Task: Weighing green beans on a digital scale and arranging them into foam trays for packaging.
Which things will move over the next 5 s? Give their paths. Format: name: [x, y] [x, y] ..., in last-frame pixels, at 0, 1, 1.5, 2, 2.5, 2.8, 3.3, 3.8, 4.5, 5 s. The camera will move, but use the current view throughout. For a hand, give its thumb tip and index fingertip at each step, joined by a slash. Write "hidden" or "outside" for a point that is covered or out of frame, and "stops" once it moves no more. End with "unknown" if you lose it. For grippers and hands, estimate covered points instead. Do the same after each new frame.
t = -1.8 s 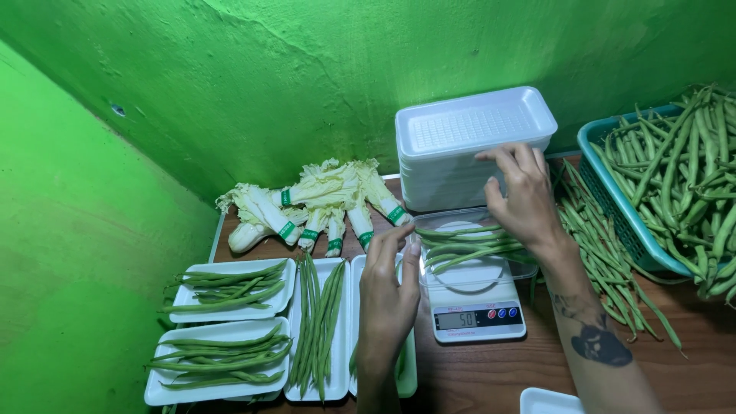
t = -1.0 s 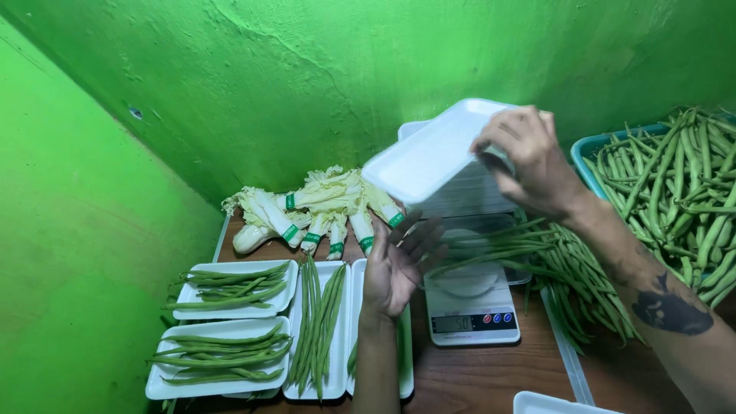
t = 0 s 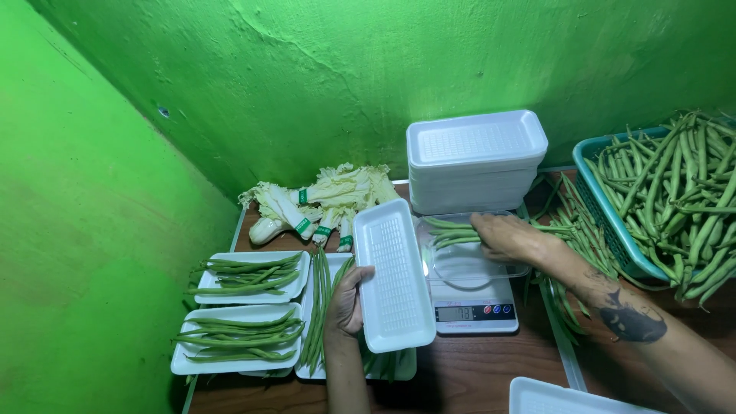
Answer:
white foam tray: [393, 275] [456, 291] [447, 284] [443, 282] [436, 277] [437, 278] [442, 283] [445, 284] [464, 299] [439, 284]
bunch of green beans: [474, 233] [447, 288] [434, 286] [438, 281] [436, 279] [433, 274] [440, 278] [444, 283] [458, 304] [435, 285]
left hand: [379, 266]/[381, 248] [430, 268]/[438, 252] [421, 266]/[425, 251] [428, 267]/[427, 246] [419, 262]/[421, 243] [422, 264]/[420, 244] [419, 268]/[423, 250] [430, 273]/[430, 253] [440, 279]/[432, 249] [430, 272]/[417, 248]
right hand: [491, 249]/[480, 229] [480, 288]/[459, 249] [452, 285]/[448, 262] [441, 292]/[448, 290] [454, 281]/[456, 266] [438, 304]/[438, 274] [438, 303]/[433, 266] [453, 287]/[454, 273] [427, 249]/[437, 251] [442, 283]/[441, 260]

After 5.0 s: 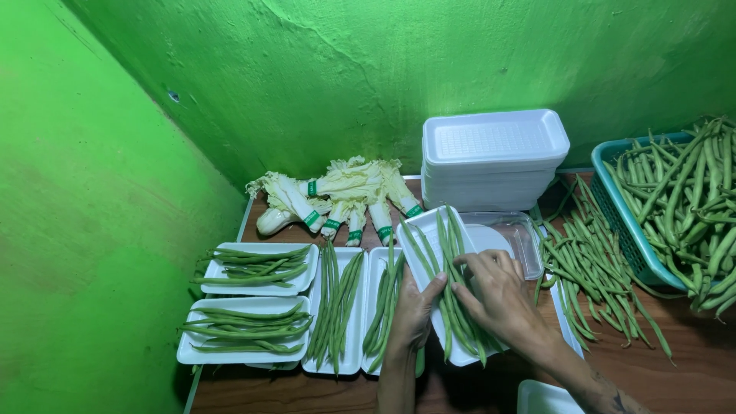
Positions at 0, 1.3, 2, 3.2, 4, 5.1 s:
white foam tray: [453, 285] [359, 252] [375, 264] [375, 272] [369, 269] [376, 270]
bunch of green beans: [453, 287] [357, 254] [375, 265] [375, 270] [366, 267] [376, 273]
left hand: [446, 273]/[431, 248] [371, 337]/[359, 321] [383, 336]/[368, 317] [383, 331]/[365, 314] [370, 306]/[364, 304] [451, 312]/[438, 275]
right hand: [456, 284]/[456, 261] [383, 232]/[376, 238] [391, 244]/[390, 248] [392, 234]/[381, 230] [395, 242]/[385, 236] [554, 255]/[549, 229]

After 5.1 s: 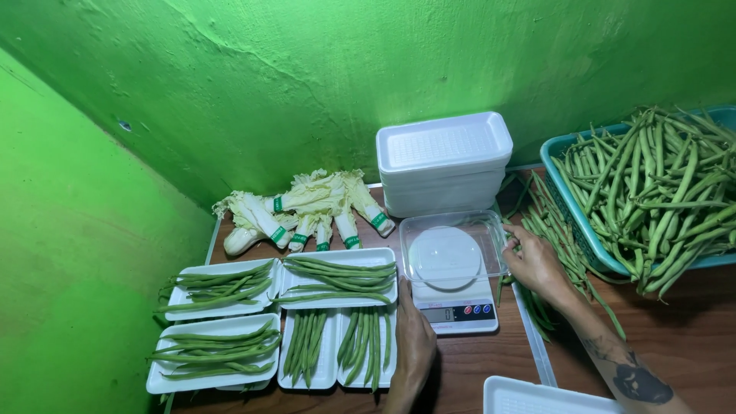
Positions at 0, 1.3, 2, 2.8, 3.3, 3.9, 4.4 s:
single green bean: hidden hidden [456, 275] [487, 253] [460, 241] [464, 250] [464, 250]
single green bean: hidden hidden [616, 168] [616, 168] [616, 168] [629, 158] [603, 162]
left hand: [415, 315]/[400, 279] [410, 306]/[401, 273] [452, 233]/[468, 229] [437, 301]/[444, 289] [398, 269]/[399, 253] [418, 284]/[415, 271] [421, 272]/[419, 254]
right hand: [507, 250]/[503, 225] [645, 156]/[660, 173] [467, 271]/[459, 250] [534, 218]/[527, 217] [514, 225]/[524, 215] [615, 176]/[644, 154] [604, 182]/[613, 164]

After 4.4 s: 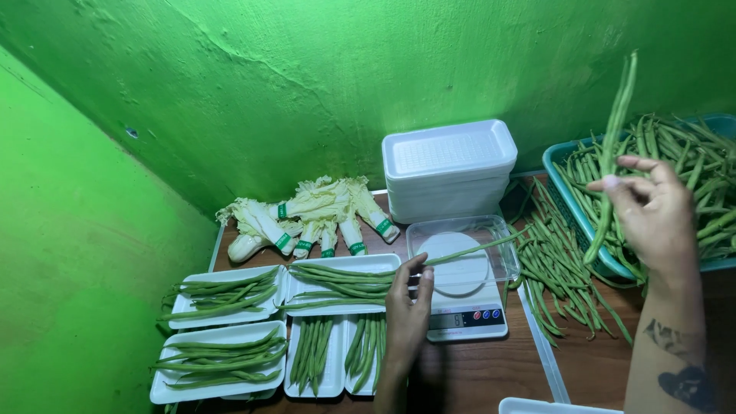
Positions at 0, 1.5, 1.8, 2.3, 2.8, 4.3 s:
single green bean: [608, 161] [478, 287] [472, 246] stops
single green bean: hidden hidden hidden hidden [631, 164] [470, 276]
left hand: [430, 271]/[427, 254] [408, 277]/[419, 270] [420, 279]/[404, 256] [427, 286]/[419, 267] [426, 280]/[424, 263] [431, 289]/[432, 281]
right hand: [609, 181]/[617, 164] [547, 287]/[532, 276] [516, 261]/[511, 250] [593, 207]/[605, 181] [632, 190]/[654, 166] [519, 289]/[515, 272]

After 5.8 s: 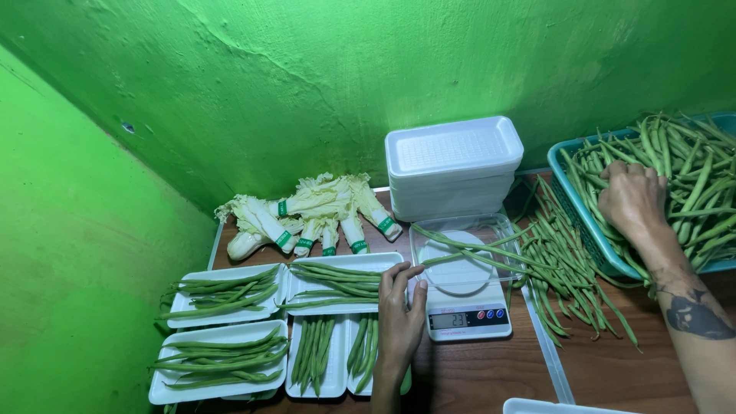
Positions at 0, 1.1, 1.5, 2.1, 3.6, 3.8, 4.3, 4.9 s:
single green bean: hidden [634, 135] [515, 280] [469, 311] [485, 258] [474, 267] stops
single green bean: hidden hidden hidden hidden hidden hidden [548, 189] [557, 216]
left hand: [421, 281]/[423, 268] [435, 284]/[440, 272] [462, 272]/[459, 246] [473, 281]/[480, 276] [412, 279]/[409, 261] [408, 276]/[410, 258] [407, 269]/[412, 252] [418, 278]/[426, 264]
right hand: [613, 194]/[608, 174] [636, 147]/[636, 133] [497, 257]/[494, 242] [469, 257]/[455, 252] [523, 266]/[521, 252] [566, 202]/[561, 192] [536, 219]/[537, 218] [560, 214]/[548, 195]

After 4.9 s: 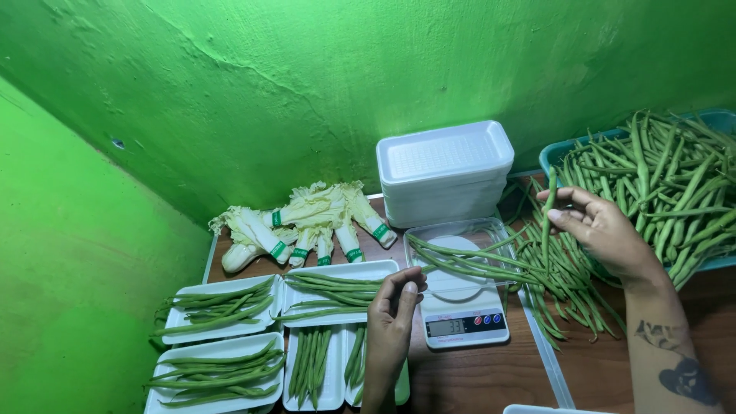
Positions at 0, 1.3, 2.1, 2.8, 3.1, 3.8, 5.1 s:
single green bean: [547, 219] [472, 278] [481, 239] [477, 253] stops
single green bean: hidden hidden hidden hidden [672, 230] [499, 285] [480, 306]
left hand: [412, 284]/[420, 270] [461, 283]/[470, 289] [402, 265]/[375, 225] [411, 284]/[420, 265] [441, 286]/[448, 269] [462, 289]/[471, 270] [421, 276]/[430, 269]
right hand: [552, 216]/[539, 197] [473, 275]/[458, 264] [520, 261]/[511, 249] [709, 234]/[700, 209] [655, 227]/[664, 210] [530, 253]/[519, 237] [507, 336]/[493, 319]

